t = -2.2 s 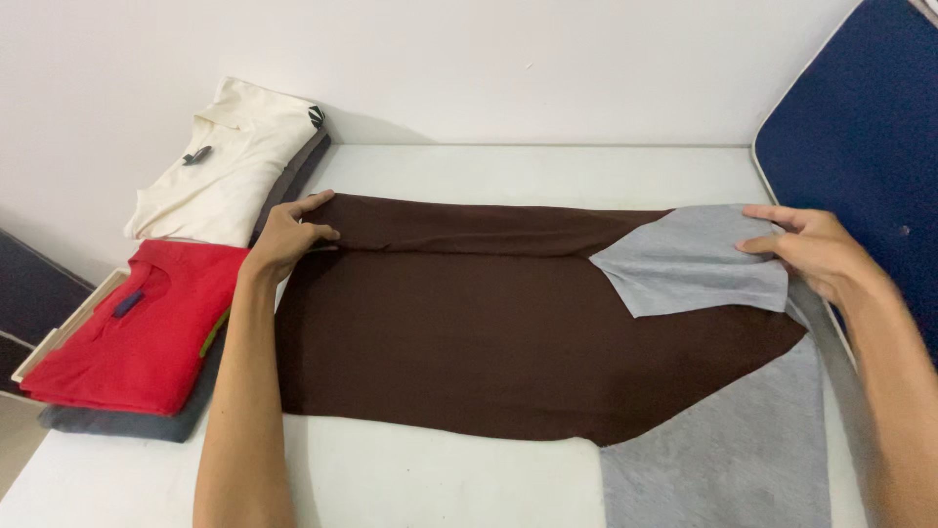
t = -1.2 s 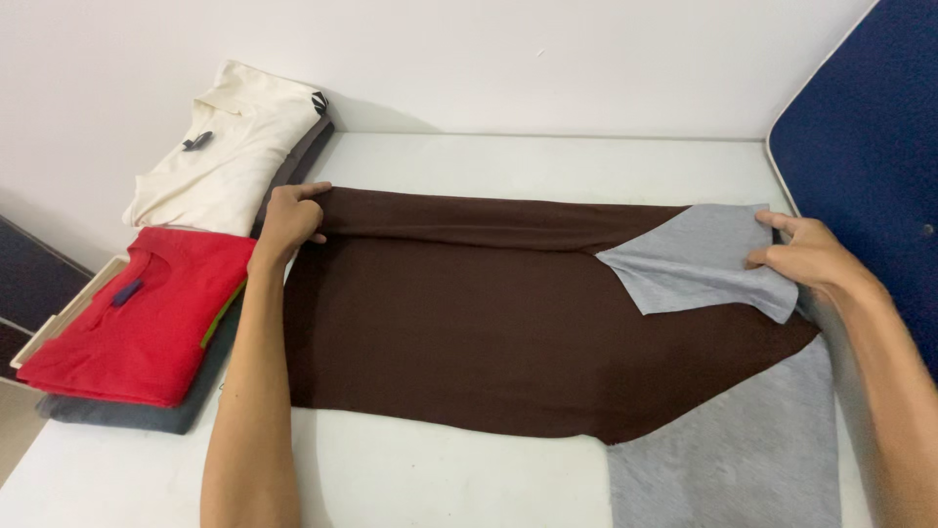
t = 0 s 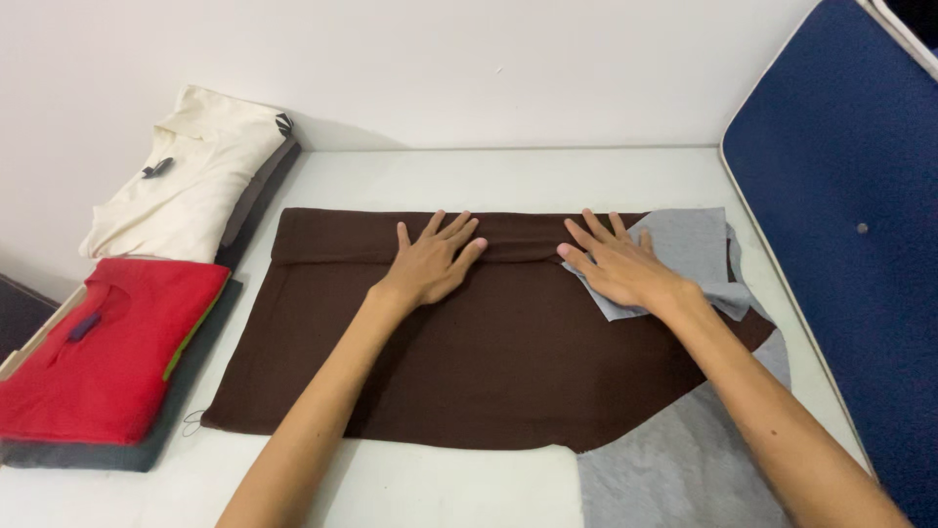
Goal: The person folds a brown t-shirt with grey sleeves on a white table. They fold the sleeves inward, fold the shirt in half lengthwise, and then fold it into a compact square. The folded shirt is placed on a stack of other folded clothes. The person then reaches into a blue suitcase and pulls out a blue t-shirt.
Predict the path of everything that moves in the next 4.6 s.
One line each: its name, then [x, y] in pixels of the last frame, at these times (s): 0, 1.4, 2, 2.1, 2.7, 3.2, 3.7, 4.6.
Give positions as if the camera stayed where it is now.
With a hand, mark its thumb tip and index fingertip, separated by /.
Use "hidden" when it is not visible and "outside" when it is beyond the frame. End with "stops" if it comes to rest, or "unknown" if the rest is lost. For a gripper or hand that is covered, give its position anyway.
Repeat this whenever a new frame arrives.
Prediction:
left hand: [479, 247]/[469, 222] [557, 301]/[565, 284] [612, 280]/[607, 276] [609, 268]/[603, 269] [550, 254]/[544, 258] [503, 258]/[501, 250] [509, 267]/[498, 249] [360, 268]/[355, 263]
right hand: [568, 251]/[573, 220] [620, 322]/[636, 292] [643, 320]/[653, 265] [653, 321]/[658, 264] [637, 250]/[653, 256] [578, 265]/[586, 255] [586, 256]/[586, 258] [575, 294]/[585, 276]

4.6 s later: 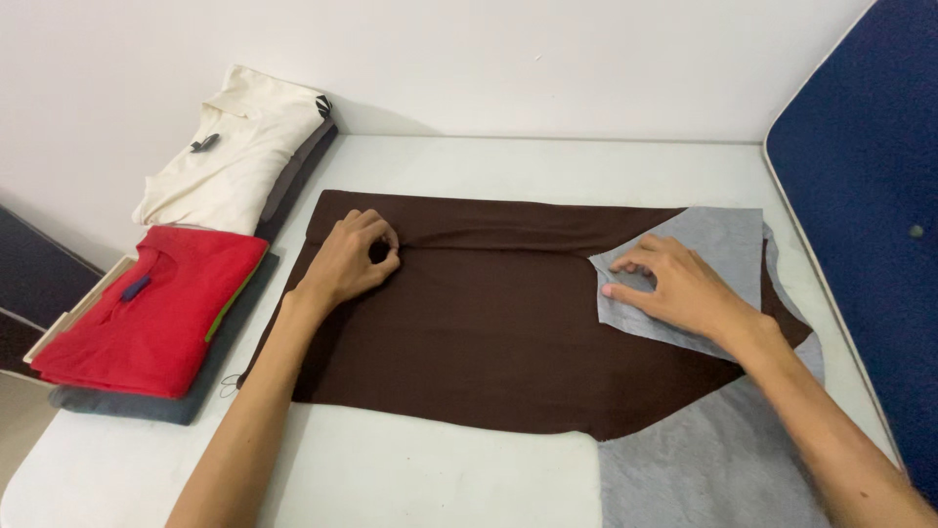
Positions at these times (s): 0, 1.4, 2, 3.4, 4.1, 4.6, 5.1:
brown t-shirt with grey sleeves: [561, 326] [551, 313] [552, 311] [553, 289] [565, 299] [564, 304] [568, 297]
left hand: [394, 253]/[389, 247] [400, 209]/[376, 179] [344, 198]/[318, 184] [320, 198]/[317, 201] [341, 203]/[324, 190] [339, 203]/[334, 191] [337, 194]/[327, 178]
right hand: [610, 288]/[620, 270] [599, 225]/[603, 194] [654, 214]/[678, 185] [610, 237]/[622, 243] [742, 231]/[765, 247] [748, 222]/[767, 215] [752, 221]/[754, 188]

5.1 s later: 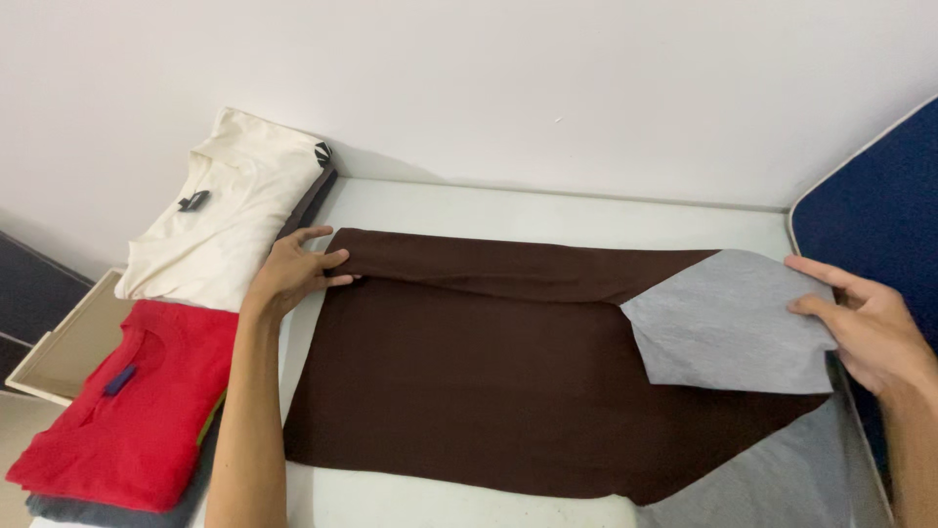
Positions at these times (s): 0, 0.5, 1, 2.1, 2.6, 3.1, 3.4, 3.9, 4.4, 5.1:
brown t-shirt with grey sleeves: [592, 378] [591, 378] [591, 382] [585, 375] [585, 373] [585, 373] [586, 367] [578, 370] [575, 370] [577, 358]
left hand: [340, 254]/[328, 230] [326, 256]/[328, 228] [352, 259]/[342, 237] [346, 287]/[353, 238] [351, 253]/[355, 230] [346, 242]/[334, 215] [524, 286]/[515, 247] [433, 267]/[410, 238] [533, 275]/[525, 240] [402, 231]/[374, 202]
right hand: [785, 304]/[787, 265] [794, 308]/[790, 273] [757, 310]/[762, 292] [762, 309]/[771, 259] [762, 301]/[777, 254] [760, 301]/[786, 264] [630, 295]/[632, 266] [683, 277]/[700, 265] [638, 281]/[640, 256] [718, 274]/[741, 242]

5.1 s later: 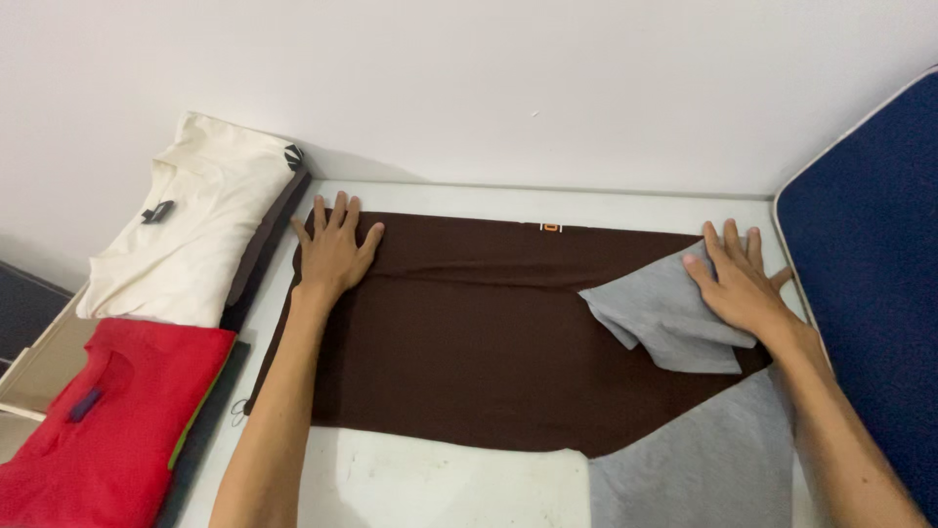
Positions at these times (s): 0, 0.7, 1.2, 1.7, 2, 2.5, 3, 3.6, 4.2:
brown t-shirt with grey sleeves: [554, 349] [542, 338] [546, 345] [546, 347] [543, 352] [542, 350] [535, 351] [547, 348] [544, 349]
left hand: [379, 228]/[351, 200] [619, 303]/[597, 309] [596, 315]/[590, 298] [588, 366]/[625, 328] [601, 346]/[615, 329] [586, 323]/[595, 279] [557, 311]/[560, 285] [481, 267]/[478, 272] [475, 278]/[474, 278]
right hand: [689, 263]/[712, 232] [711, 305]/[708, 303] [670, 327]/[669, 320] [691, 376]/[681, 344] [704, 361]/[695, 343] [638, 323]/[644, 282] [639, 314]/[638, 303] [557, 291]/[555, 284] [556, 293]/[553, 285]

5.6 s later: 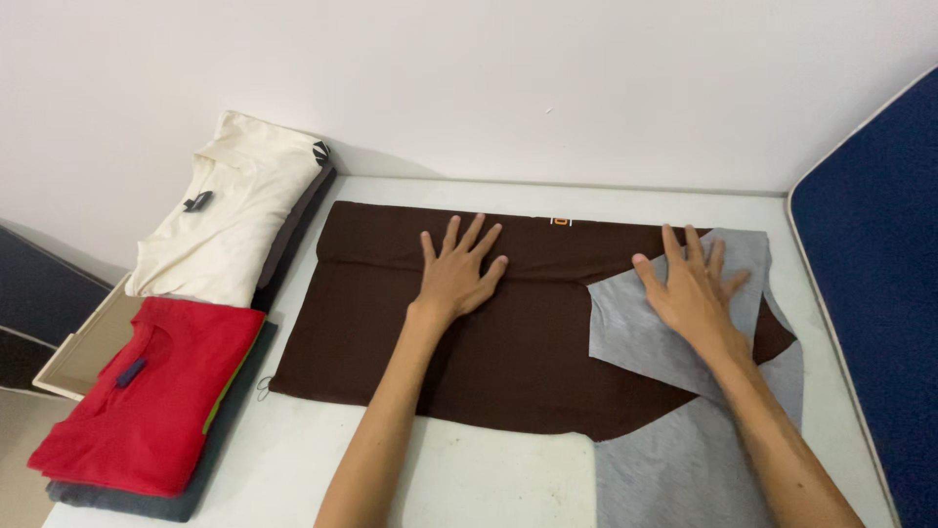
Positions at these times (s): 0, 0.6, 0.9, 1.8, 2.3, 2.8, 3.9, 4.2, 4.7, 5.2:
left hand: [503, 261]/[493, 227] [461, 248]/[442, 224] [556, 278]/[540, 231] [591, 315]/[582, 319] [604, 332]/[599, 314] [598, 365]/[610, 348] [612, 306]/[610, 304] [628, 324]/[611, 308] [609, 245]/[598, 227] [613, 259]/[620, 234]
right hand: [637, 262]/[669, 231] [637, 267]/[674, 229] [603, 288]/[635, 238] [668, 304]/[671, 296] [672, 308]/[669, 298] [683, 311]/[681, 304] [717, 351]/[709, 330] [727, 305]/[726, 296] [747, 243]/[764, 240] [726, 273]/[720, 226]

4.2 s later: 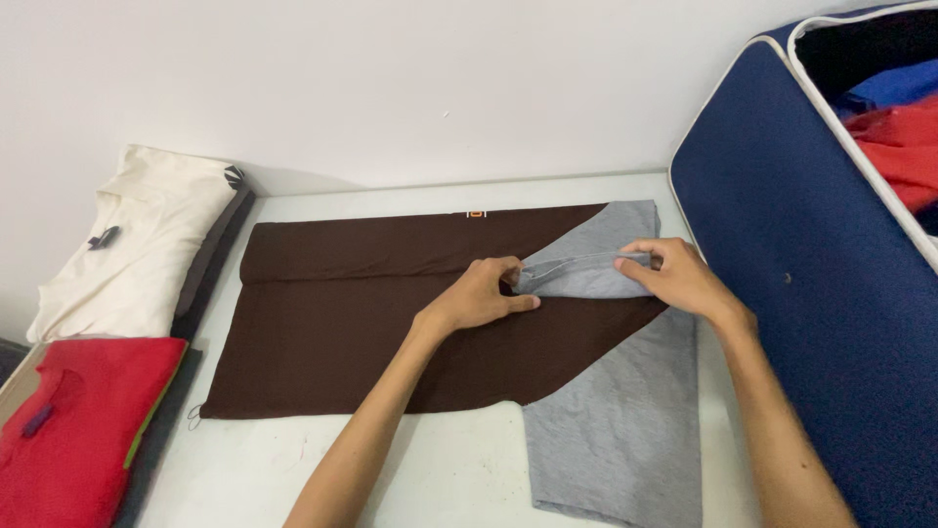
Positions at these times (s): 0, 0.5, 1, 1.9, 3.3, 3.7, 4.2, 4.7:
left hand: [534, 295]/[520, 284] [514, 229]/[503, 214] [521, 242]/[524, 218] [517, 238]/[518, 217] [519, 245]/[514, 216] [520, 249]/[511, 220] [520, 244]/[519, 226] [522, 239]/[518, 213]
right hand: [616, 266]/[618, 260] [629, 212]/[642, 208] [615, 240]/[605, 200] [616, 246]/[614, 209] [607, 251]/[617, 198] [608, 248]/[627, 210] [572, 251]/[572, 222] [608, 222]/[609, 203]

